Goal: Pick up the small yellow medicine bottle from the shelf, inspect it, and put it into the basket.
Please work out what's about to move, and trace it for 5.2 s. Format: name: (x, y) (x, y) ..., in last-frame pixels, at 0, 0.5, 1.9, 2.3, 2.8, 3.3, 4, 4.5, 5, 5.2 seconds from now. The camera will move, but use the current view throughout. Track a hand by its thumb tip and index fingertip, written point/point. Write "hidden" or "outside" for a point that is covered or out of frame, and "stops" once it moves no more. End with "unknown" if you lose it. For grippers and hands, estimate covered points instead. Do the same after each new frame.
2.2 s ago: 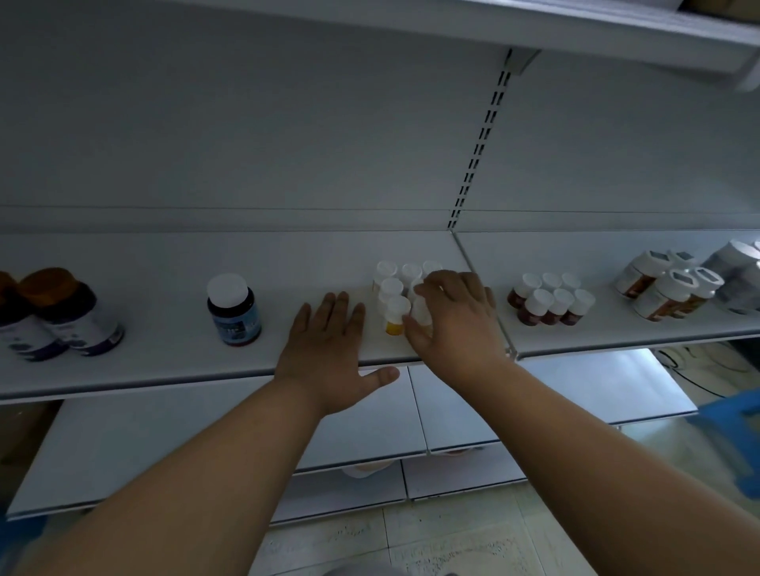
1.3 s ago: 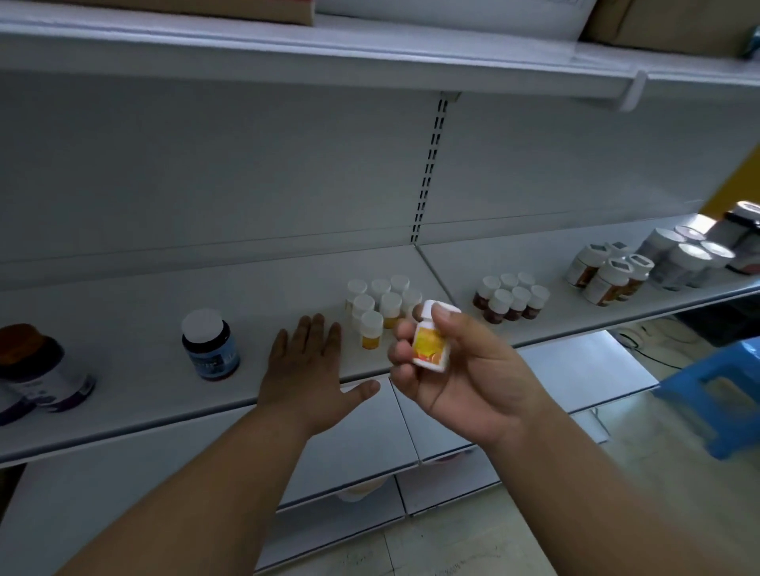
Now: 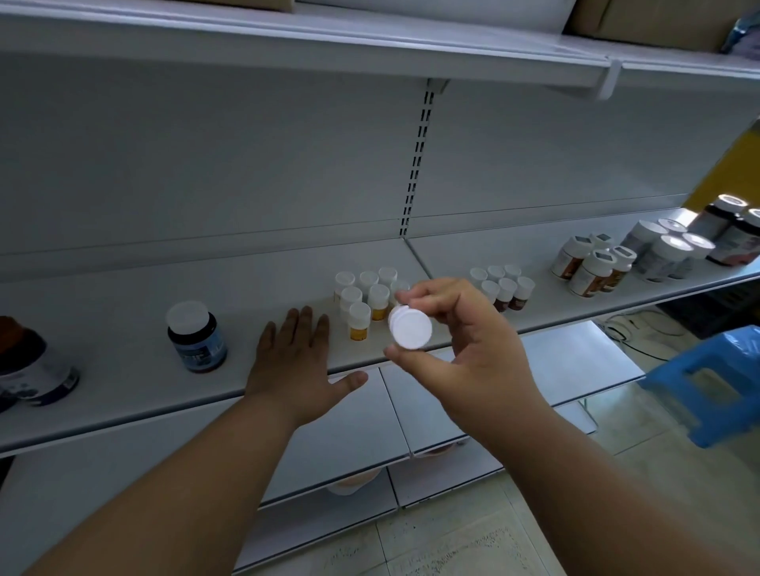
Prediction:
small white bottle with yellow label: (410, 327) (384, 321) stops
small white bottle with yellow label: hidden hidden (406, 315) (427, 298) (458, 311) (454, 326) (451, 315) (415, 320) (405, 313) (404, 316)
right hand: (390, 351)/(407, 315) (390, 307)/(401, 315) (413, 317)/(415, 300) (433, 292)/(431, 282) (457, 280)/(406, 287) (455, 294)/(423, 304) (425, 338)/(440, 301) (416, 305)/(418, 302) (401, 312)/(410, 289) (399, 282)/(403, 273)

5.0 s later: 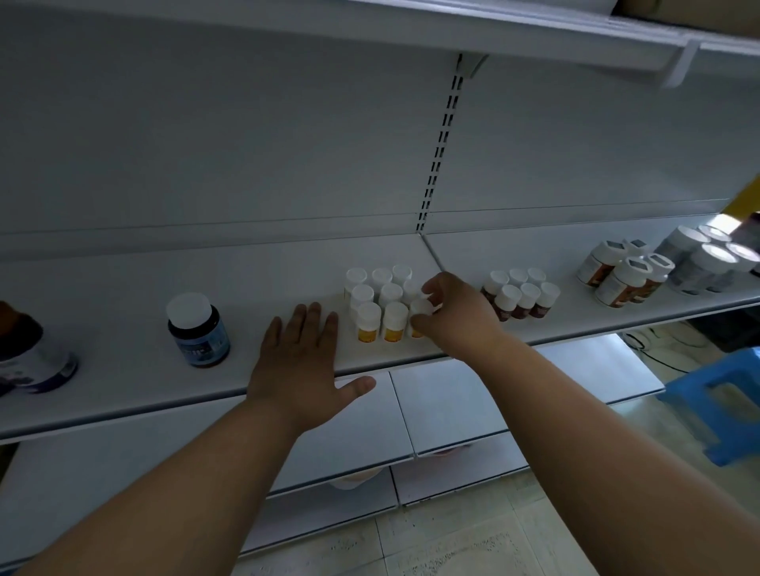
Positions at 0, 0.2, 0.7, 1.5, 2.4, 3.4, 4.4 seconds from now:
small white bottle with yellow label: (413, 291) (418, 288) (426, 285) (438, 341) (420, 334) (295, 353) hidden
left hand: (372, 375)/(333, 308) (372, 376)/(333, 308) (372, 376)/(333, 308) (372, 376)/(333, 309) (372, 375)/(332, 309) (332, 393)/(296, 348) unknown
right hand: (414, 315)/(425, 291) (413, 283)/(418, 273) (439, 255)/(426, 258) (434, 300)/(408, 314) (409, 338)/(410, 303) (308, 345)/(299, 324) unknown

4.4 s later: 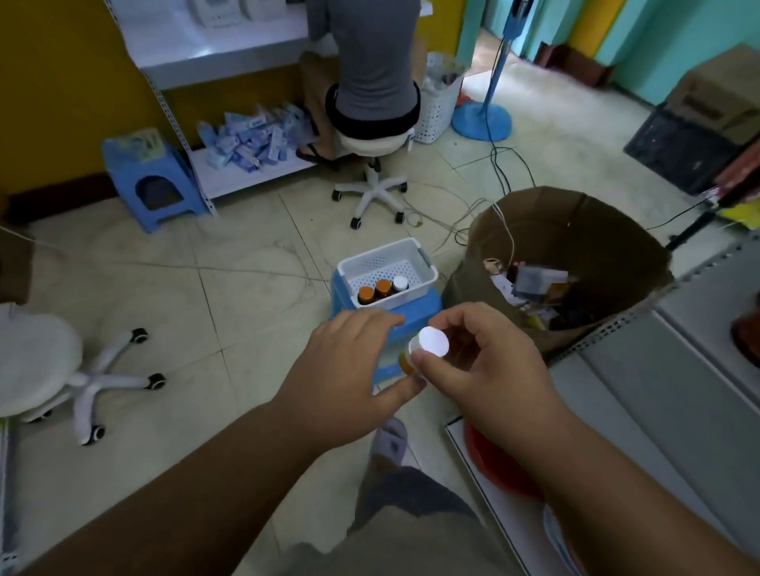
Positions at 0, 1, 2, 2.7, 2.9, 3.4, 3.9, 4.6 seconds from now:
small white bottle with yellow label: (424, 350) (407, 233) (401, 255) (401, 255) hidden hidden hidden hidden
left hand: (429, 377)/(406, 318) (372, 228)/(386, 219) (356, 206)/(371, 203) (370, 509)/(433, 509) outside unknown
right hand: (414, 357)/(427, 335) (401, 236)/(412, 236) (367, 207)/(384, 201) (338, 546)/outside unknown

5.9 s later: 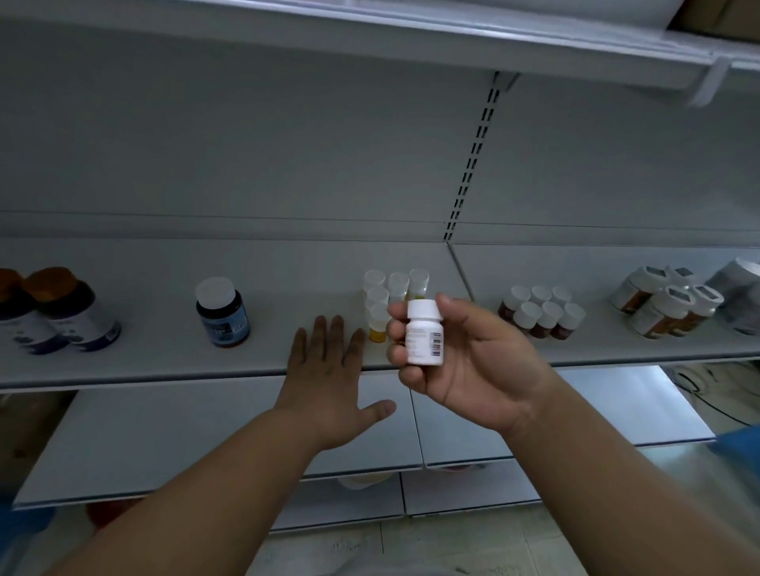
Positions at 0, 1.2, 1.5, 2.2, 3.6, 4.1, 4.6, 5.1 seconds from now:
small white bottle with yellow label: (424, 333) (419, 310) (433, 275) (423, 291) hidden hidden hidden hidden
small white bottle with yellow label: (376, 298) (376, 298) (376, 298) (376, 298) (428, 298) (422, 308) (418, 300) (422, 294)
right hand: (429, 295)/(388, 312) (418, 282)/(407, 301) (435, 270)/(435, 254) (417, 287)/(418, 271) (413, 257)/(393, 283) (421, 260)/(386, 285) (418, 277)/(397, 285) (419, 297)/(419, 264)

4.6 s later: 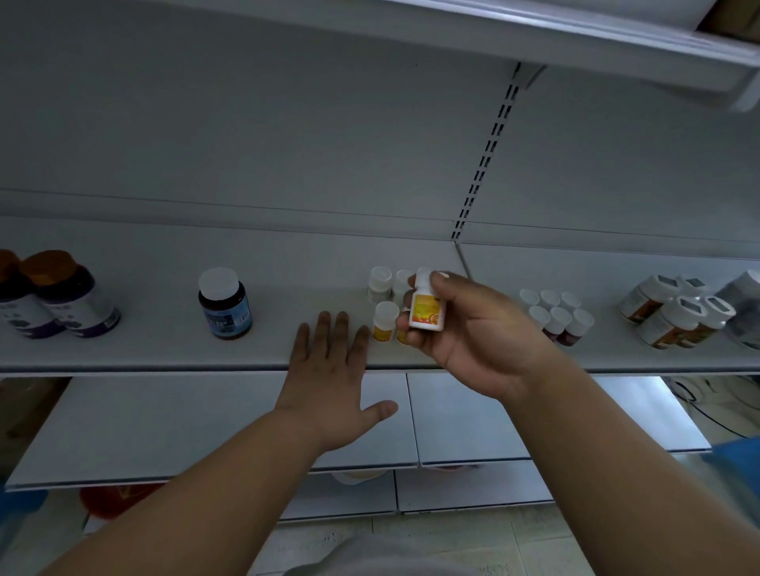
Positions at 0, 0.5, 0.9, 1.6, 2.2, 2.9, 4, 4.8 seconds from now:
small white bottle with yellow label: (427, 300) (433, 294) (427, 271) (411, 295) (409, 304) hidden hidden hidden
small white bottle with yellow label: (380, 283) (380, 283) (380, 283) (380, 283) (380, 282) (420, 276) (429, 287) (395, 307)
right hand: (430, 277)/(407, 284) (430, 298)/(432, 263) (433, 268)/(431, 252) (420, 294)/(405, 285) (384, 279)/(371, 268) (415, 255)/(387, 261) (406, 260)/(408, 272) (386, 327)/(381, 281)

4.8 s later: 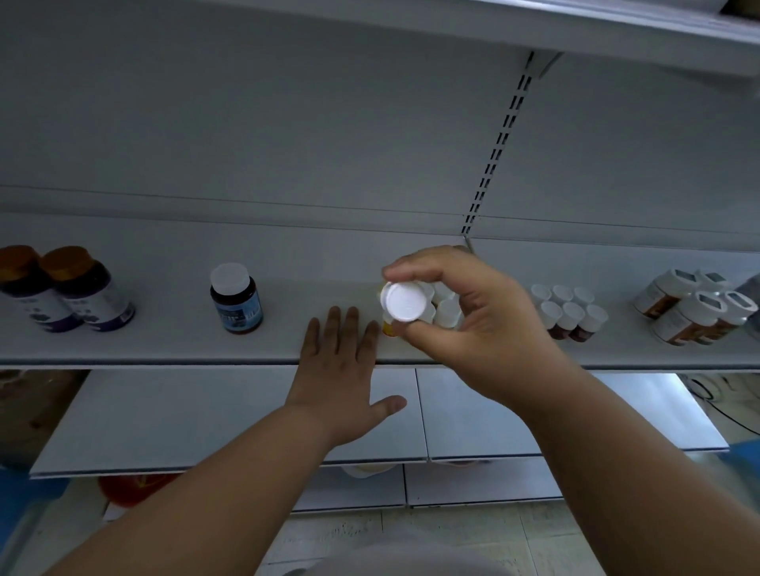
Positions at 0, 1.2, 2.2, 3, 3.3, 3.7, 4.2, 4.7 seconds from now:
small white bottle with yellow label: (410, 276) (410, 276) (459, 273) (433, 313) (439, 308) (434, 301) (427, 293) (408, 259)
right hand: (396, 322)/(391, 275) (400, 269)/(386, 260) (464, 224)/(417, 251) (434, 289)/(397, 288) (427, 297)/(417, 283) (422, 299)/(423, 276) (422, 262)/(406, 278) (408, 260)/(403, 243)

